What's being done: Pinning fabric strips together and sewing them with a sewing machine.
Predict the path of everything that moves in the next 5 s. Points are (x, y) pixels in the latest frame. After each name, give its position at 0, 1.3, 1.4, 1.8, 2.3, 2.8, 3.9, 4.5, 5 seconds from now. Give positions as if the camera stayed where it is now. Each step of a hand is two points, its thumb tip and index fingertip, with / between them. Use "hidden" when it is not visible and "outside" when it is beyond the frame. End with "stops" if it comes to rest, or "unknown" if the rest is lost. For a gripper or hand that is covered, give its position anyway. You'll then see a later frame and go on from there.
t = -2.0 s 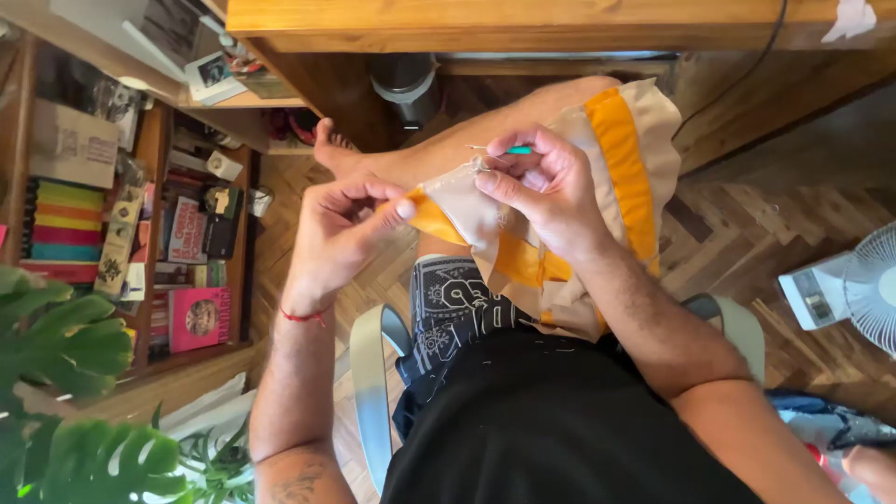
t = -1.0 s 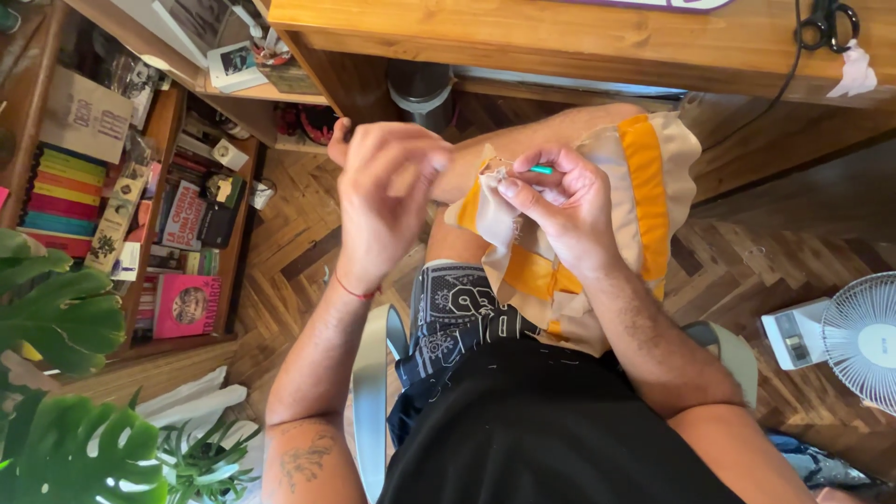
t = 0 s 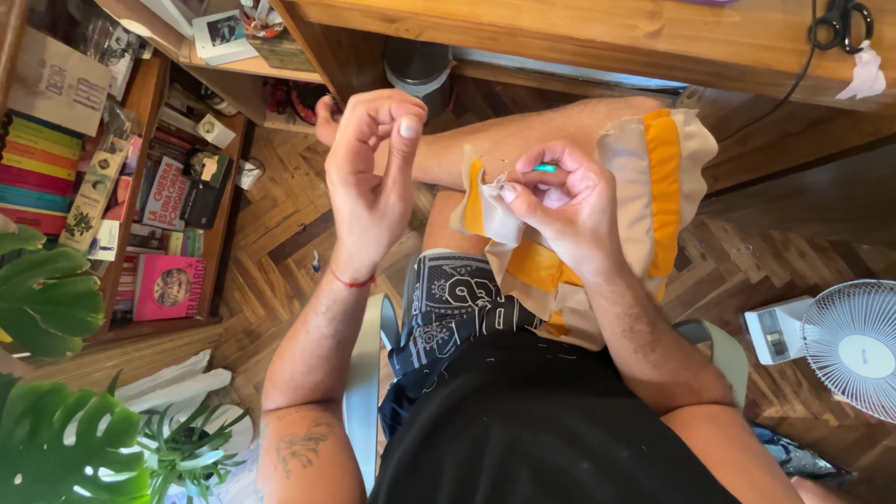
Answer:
beige and orange fabric strip: (539, 263) (557, 276) (552, 275) (536, 263) (558, 251) (549, 266) (541, 274) (541, 276) (532, 223)
green-handled seam ripper: (546, 168) (644, 181) (674, 193) (636, 193) (666, 177) (711, 182) (703, 209) (667, 204) (635, 187)
left hand: (409, 120)/(418, 120) (514, 198)/(517, 200) (518, 192)/(523, 200) (529, 201)/(543, 190) (571, 191)/(598, 197) (574, 212)/(597, 193) (572, 214)/(595, 214) (578, 214)/(601, 210) (585, 200)/(585, 181)
right hand: (507, 191)/(521, 171) (624, 180)/(623, 149) (681, 192)/(671, 165) (669, 215)/(637, 177) (736, 195)/(685, 176) (736, 195)/(688, 183) (727, 226)/(683, 211) (715, 212)/(657, 202) (656, 216)/(642, 181)

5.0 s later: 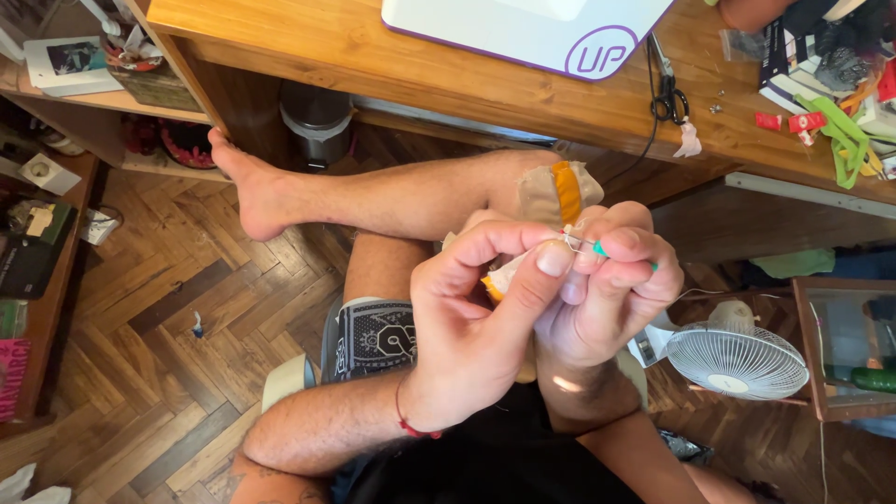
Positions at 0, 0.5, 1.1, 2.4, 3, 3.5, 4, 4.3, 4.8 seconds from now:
beige and orange fabric strip: (510, 283) (526, 286) (519, 299) (524, 310) stops
green-handled seam ripper: (605, 249) (658, 203) (623, 251) (618, 273) (621, 280) stops
left hand: (558, 260)/(555, 242) (534, 217)/(544, 211) (531, 234)/(551, 230) (534, 251)/(551, 247) (532, 248)/(552, 245) (533, 249)/(550, 242) (538, 256)/(549, 241) stops
right hand: (628, 274)/(609, 243) (710, 216)/(666, 200) (630, 268)/(617, 238) (613, 285)/(608, 259) (614, 293)/(605, 268) (614, 283)/(600, 263) (629, 291)/(610, 266) (619, 291)/(607, 266) (621, 292)/(607, 268)

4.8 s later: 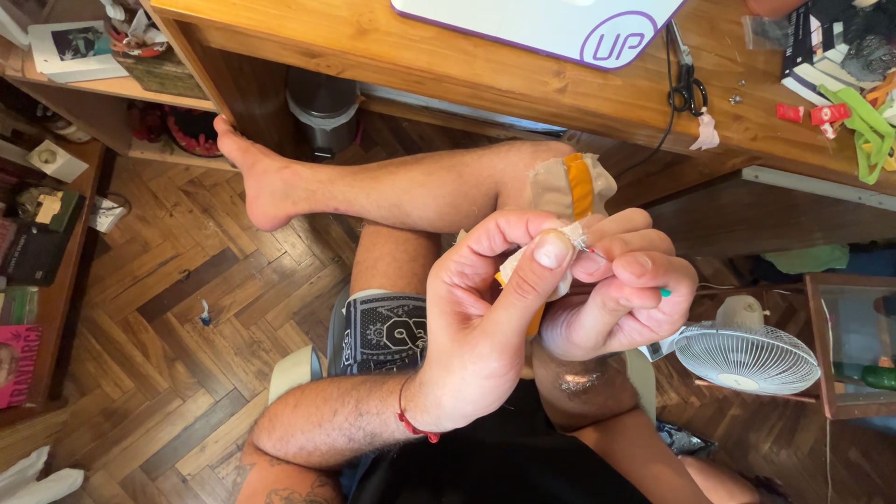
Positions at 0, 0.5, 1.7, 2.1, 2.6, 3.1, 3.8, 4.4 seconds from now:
beige and orange fabric strip: (538, 311) (544, 308) (551, 292) (549, 290) (554, 297) (559, 304) (533, 267) (533, 269)
green-handled seam ripper: (643, 280) (639, 284) (624, 298) (621, 295) (732, 184) (688, 271) (721, 240) (722, 256)
left hand: (550, 256)/(562, 240) (552, 252)/(563, 244) (549, 258)/(556, 242) (544, 256)/(552, 241) (563, 220)/(571, 203) (569, 246)/(587, 240) (558, 300)/(575, 316) (562, 314)/(589, 335)
right hand: (639, 294)/(624, 268) (631, 296)/(621, 269) (616, 304)/(613, 276) (609, 299)/(612, 270) (760, 200)/(675, 193) (598, 237)/(643, 267) (757, 248)/(675, 272) (758, 269)/(678, 287)

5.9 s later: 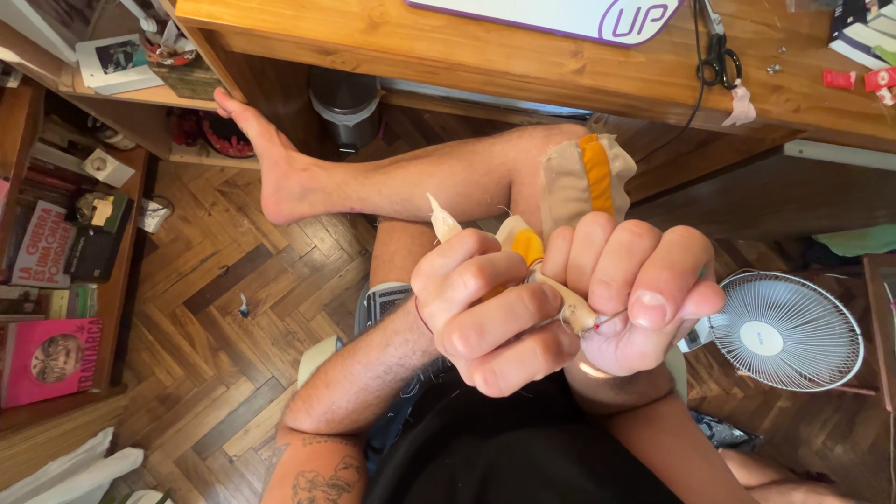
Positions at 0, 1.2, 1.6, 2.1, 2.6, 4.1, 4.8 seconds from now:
beige and orange fabric strip: (532, 252) (550, 311) (564, 284) (548, 285) (549, 288) (636, 317) (680, 464)
green-handled seam ripper: (616, 316) (710, 274) (785, 210) (684, 162) (681, 179) (818, 253) (817, 390)
left hand: (572, 296)/(565, 326) (565, 256)/(563, 241) (569, 201)/(565, 184) (548, 182)/(549, 145) (559, 204)/(545, 177) (645, 263)/(650, 261) (734, 482)/(735, 451)
right hand: (710, 298)/(645, 311) (597, 250)/(669, 279) (673, 230)/(734, 241) (574, 246)/(643, 195) (569, 200)/(646, 215) (698, 261)/(769, 276) (716, 389)/(777, 418)

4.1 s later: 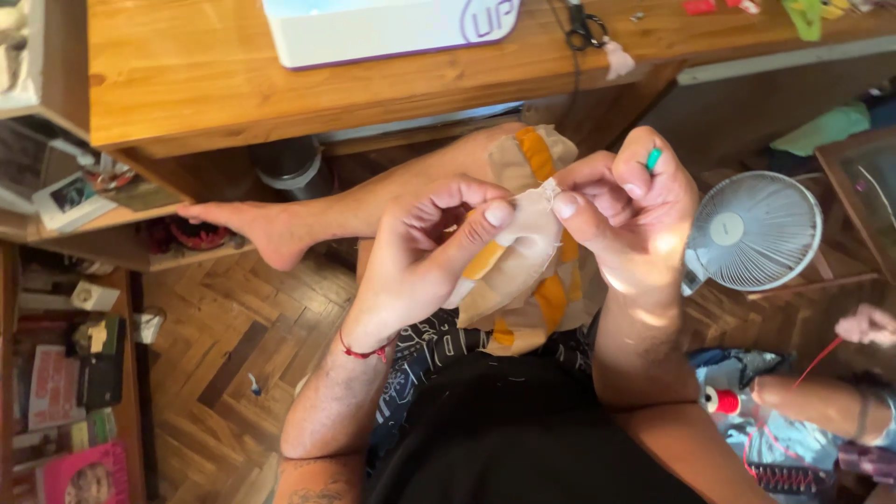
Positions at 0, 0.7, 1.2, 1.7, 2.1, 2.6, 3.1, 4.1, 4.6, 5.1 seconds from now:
beige and orange fabric strip: (525, 266) (597, 382) (610, 415) (556, 357) (518, 313) (549, 303) (528, 269) (530, 257) (520, 266) (515, 268)
green-handled seam ripper: (652, 160) (703, 279) (737, 354) (672, 264) (610, 215) (610, 195) (596, 124) (589, 140) (577, 139) (567, 140)
left hand: (504, 216)/(515, 214) (614, 377)/(601, 349) (629, 397)/(621, 382) (587, 342)/(569, 323) (488, 273)/(475, 273) (518, 246)/(517, 251) (391, 268)/(362, 217) (491, 191)/(479, 192) (494, 219)/(479, 205) (470, 216)/(468, 212)
right hand: (564, 201)/(627, 193) (622, 307)/(685, 315) (639, 360)/(710, 373) (595, 286)/(656, 293) (539, 253)/(605, 248) (548, 238)/(607, 230) (556, 166)/(593, 157) (536, 185)/(589, 177) (523, 186)/(576, 173) (520, 185)/(570, 173)

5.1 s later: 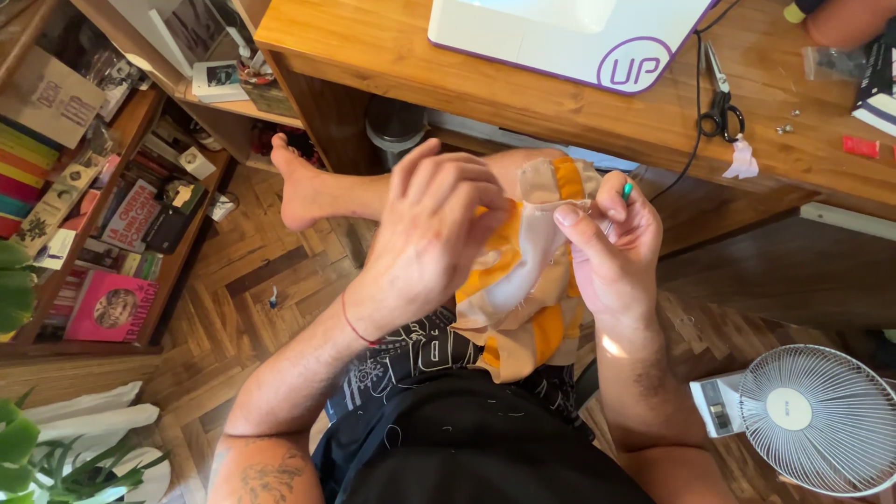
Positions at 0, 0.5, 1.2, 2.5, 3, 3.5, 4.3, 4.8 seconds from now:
beige and orange fabric strip: (521, 280) (511, 282) (506, 276) (489, 264) (436, 253) (486, 298) (484, 259) (499, 231)
green-handled seam ripper: (626, 190) (617, 187) (607, 178) (567, 175) (526, 137) (497, 110) (662, 259) (571, 251)
left hand: (501, 212)/(500, 207) (501, 230)/(500, 215) (493, 216)/(488, 191) (449, 219)/(445, 154) (264, 111)/(254, 100) (389, 167)/(393, 168) (571, 282)/(571, 275) (435, 54)/(434, 84)
right hand: (563, 211)/(616, 223) (561, 210)/(607, 219) (560, 199)/(600, 204) (503, 207)/(562, 199) (515, 123)/(584, 49) (467, 140)/(501, 132) (627, 251)/(644, 267) (537, 246)/(561, 258)

